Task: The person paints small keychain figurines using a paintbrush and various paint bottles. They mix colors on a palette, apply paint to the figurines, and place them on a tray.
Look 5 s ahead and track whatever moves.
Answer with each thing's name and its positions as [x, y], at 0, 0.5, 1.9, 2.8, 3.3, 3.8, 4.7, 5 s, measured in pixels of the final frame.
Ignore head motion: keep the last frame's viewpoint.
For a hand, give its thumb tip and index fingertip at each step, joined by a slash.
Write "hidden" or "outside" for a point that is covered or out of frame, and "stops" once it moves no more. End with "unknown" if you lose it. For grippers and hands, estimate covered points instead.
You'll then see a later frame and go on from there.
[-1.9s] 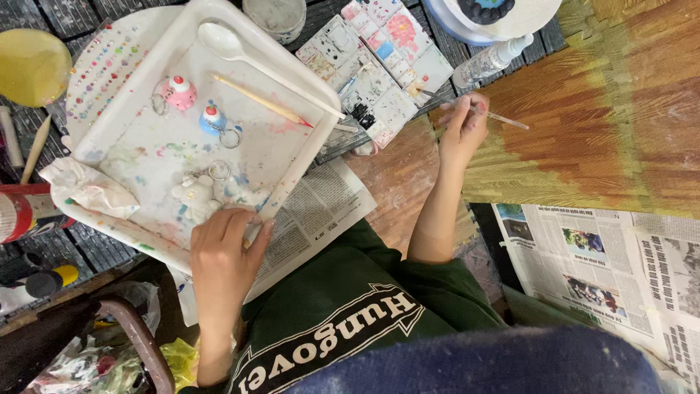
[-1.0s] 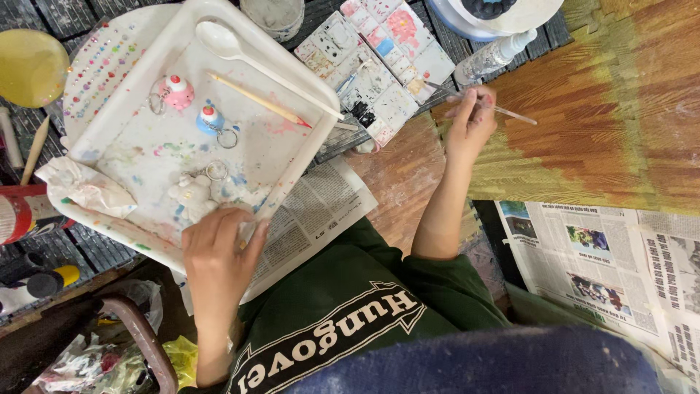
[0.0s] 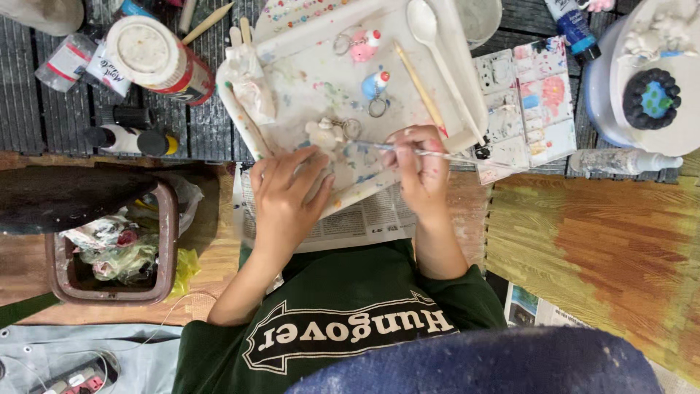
thin gray paintbrush: [429, 154] [416, 156] [444, 149] [396, 126] [391, 135] [388, 135] [405, 141] [406, 139]
white animal keychain figurine: [325, 134] [325, 134] [325, 137] [301, 102] [304, 102] [301, 106] [309, 107] [308, 108]
left hand: [328, 178]/[322, 160] [326, 178]/[320, 159] [318, 166]/[299, 146] [307, 137]/[292, 125] [306, 135]/[293, 124] [302, 138]/[287, 130] [310, 141]/[294, 133] [309, 140]/[294, 132]
right hand: [401, 145]/[403, 141] [385, 147]/[383, 141] [443, 142]/[435, 136] [384, 125]/[385, 119] [367, 124]/[370, 115] [362, 127]/[364, 124] stops

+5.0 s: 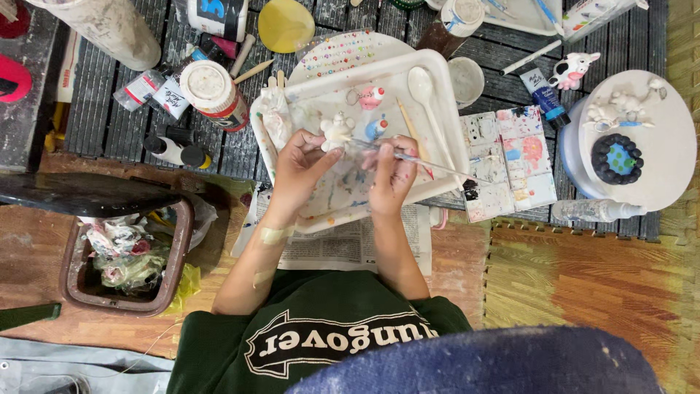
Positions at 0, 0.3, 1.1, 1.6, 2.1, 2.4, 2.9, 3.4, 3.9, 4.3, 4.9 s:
thin gray paintbrush: [418, 162] [414, 166] [411, 172] [408, 168] [409, 166] [407, 168] [406, 166] [410, 161] [404, 166] [413, 167] [419, 166]
right hand: [385, 147]/[386, 143] [382, 150]/[387, 142] [373, 152]/[386, 140] [370, 153]/[380, 145] [374, 149]/[381, 145] [370, 154]/[379, 146] [370, 149]/[377, 140] [382, 147]/[388, 142] [363, 152]/[369, 149] [374, 151]/[379, 147] [378, 148]/[384, 145]

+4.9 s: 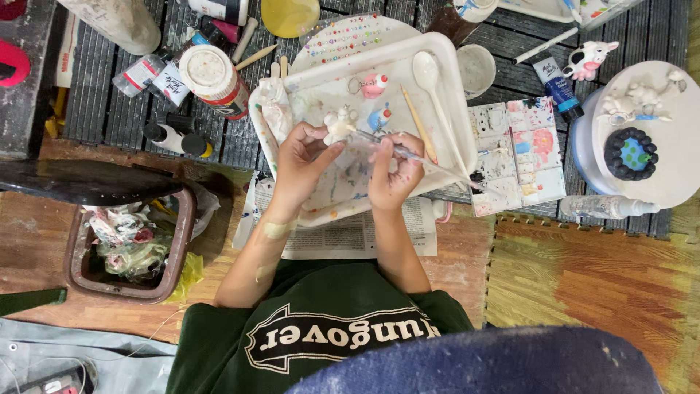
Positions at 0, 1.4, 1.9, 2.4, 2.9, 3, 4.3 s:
thin gray paintbrush: [424, 162] [471, 180] [467, 178] [460, 169] [458, 171] [459, 173] [446, 163]
white animal keychain figurine: [340, 125] [334, 122] [331, 121] [332, 121] [331, 120] [331, 120] [337, 144]
left hand: [339, 148]/[326, 139] [331, 142]/[324, 133] [326, 140]/[322, 127] [323, 135]/[322, 124] [319, 136]/[322, 123] [320, 136]/[321, 123] [325, 159]/[322, 141]
right hand: [382, 143]/[389, 140] [460, 159]/[463, 154] [449, 157]/[459, 151] [436, 146]/[444, 142] [433, 147]/[441, 144] [431, 147]/[440, 143] [418, 147]/[425, 146]

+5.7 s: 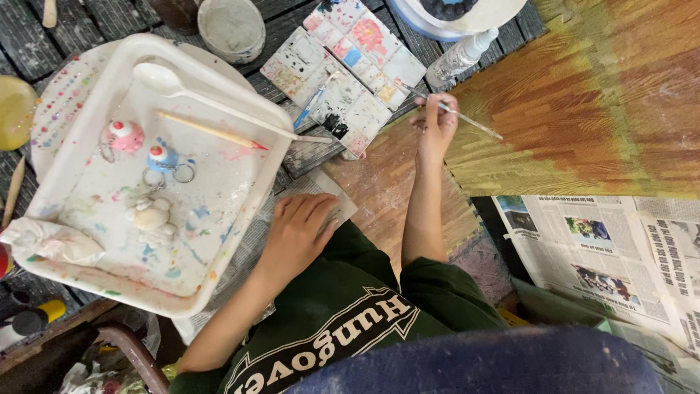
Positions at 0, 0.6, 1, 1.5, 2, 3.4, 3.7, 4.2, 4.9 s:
thin gray paintbrush: [451, 111] [448, 108] [443, 107] [441, 116] [439, 115] [209, 183] [292, 149] [357, 127] [323, 169]
left hand: [334, 224]/[334, 202] [323, 220]/[321, 197] [322, 221]/[319, 197] [322, 221]/[319, 198] [320, 222]/[317, 199] outside outside outside [94, 242]/outside
right hand: [433, 96]/[432, 99] [428, 96]/[428, 98] [424, 99]/[427, 96] [416, 103]/[418, 100] [425, 101]/[421, 95] [201, 184]/[199, 188] [283, 140]/[266, 145] [351, 116]/[330, 121] [296, 160]/[292, 166]

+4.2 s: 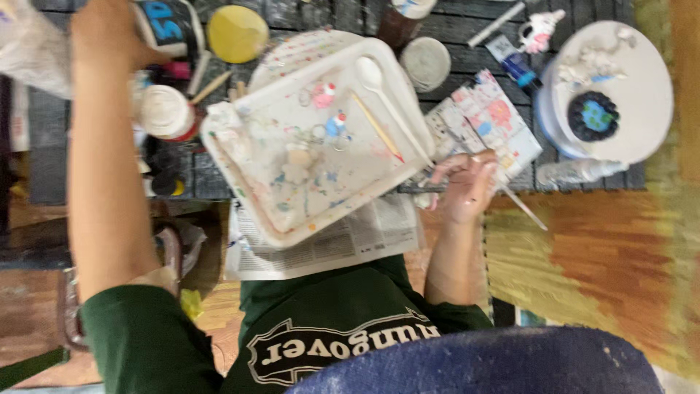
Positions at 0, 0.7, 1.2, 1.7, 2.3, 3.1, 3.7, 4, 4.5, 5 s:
thin gray paintbrush: [494, 178] [456, 193] [423, 184] [405, 195] [410, 193] [423, 182] [427, 182] [407, 196] [424, 198] [424, 204]
black-lidded jar with blue 5D label: [166, 26] [312, 107] [200, 215] [194, 183] [196, 177] stops
dark paint tube with blue band: [117, 151] [117, 151] [117, 151] [117, 151] [117, 151] [125, 125] [29, 103] [349, 210] [375, 224] [379, 227]
black paint tube cap: hidden hidden hidden hidden hidden hidden hidden [389, 190] [408, 197] [407, 199]
left hand: [166, 64]/[123, 18] [309, 147]/[239, 75] [226, 226]/[166, 186] [222, 198]/[167, 170] [146, 212]/[108, 195] [141, 130]/[130, 106] [70, 133]/[28, 115] [331, 215]/[337, 190] [377, 237]/[375, 206] [382, 245]/[377, 218]
right hand: [495, 168]/[474, 162] [441, 175]/[432, 177] [415, 172]/[405, 174] [398, 180]/[390, 186] [406, 177]/[391, 181] [446, 174]/[413, 182] [434, 173]/[413, 173] [388, 184]/[402, 180] [392, 191]/[416, 175] [394, 205]/[416, 188]

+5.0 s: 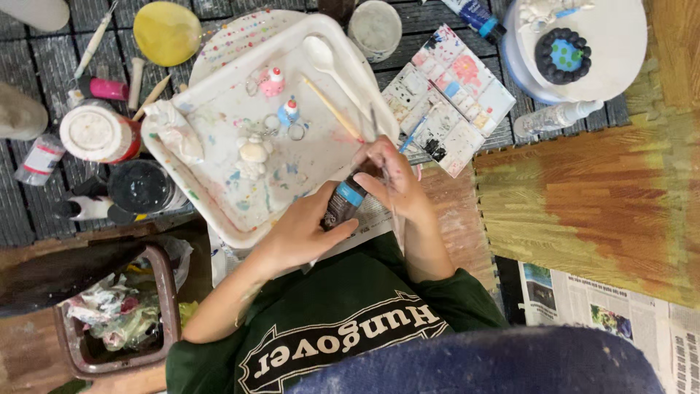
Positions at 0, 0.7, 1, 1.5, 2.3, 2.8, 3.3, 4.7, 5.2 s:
thin gray paintbrush: [386, 175] [391, 175] [391, 173] [393, 140] [378, 177] [407, 208] [403, 215] [457, 141] [548, 148]
dark paint tube with blue band: [339, 208] [331, 214] [317, 219] [291, 213] [299, 209] [287, 203] [286, 202] [311, 196] [343, 199]
black paint tube cap: [367, 173] [357, 181] [343, 182] [363, 148] [325, 188] [306, 175] [306, 175] [335, 173] [368, 183]
left hand: [350, 226]/[343, 199] [346, 231]/[344, 200] [330, 231]/[349, 216] [308, 219]/[322, 193] [304, 189]/[314, 176] [288, 185]/[291, 171] [291, 186]/[289, 171] [321, 179]/[316, 169] [355, 183]/[357, 173]
right hand: [356, 182]/[375, 159] [360, 196]/[375, 172] [356, 193]/[373, 170] [364, 167]/[375, 138] [377, 177]/[361, 157] [365, 202]/[373, 192] [353, 196]/[360, 188] [455, 143]/[446, 140] [516, 132]/[518, 132]

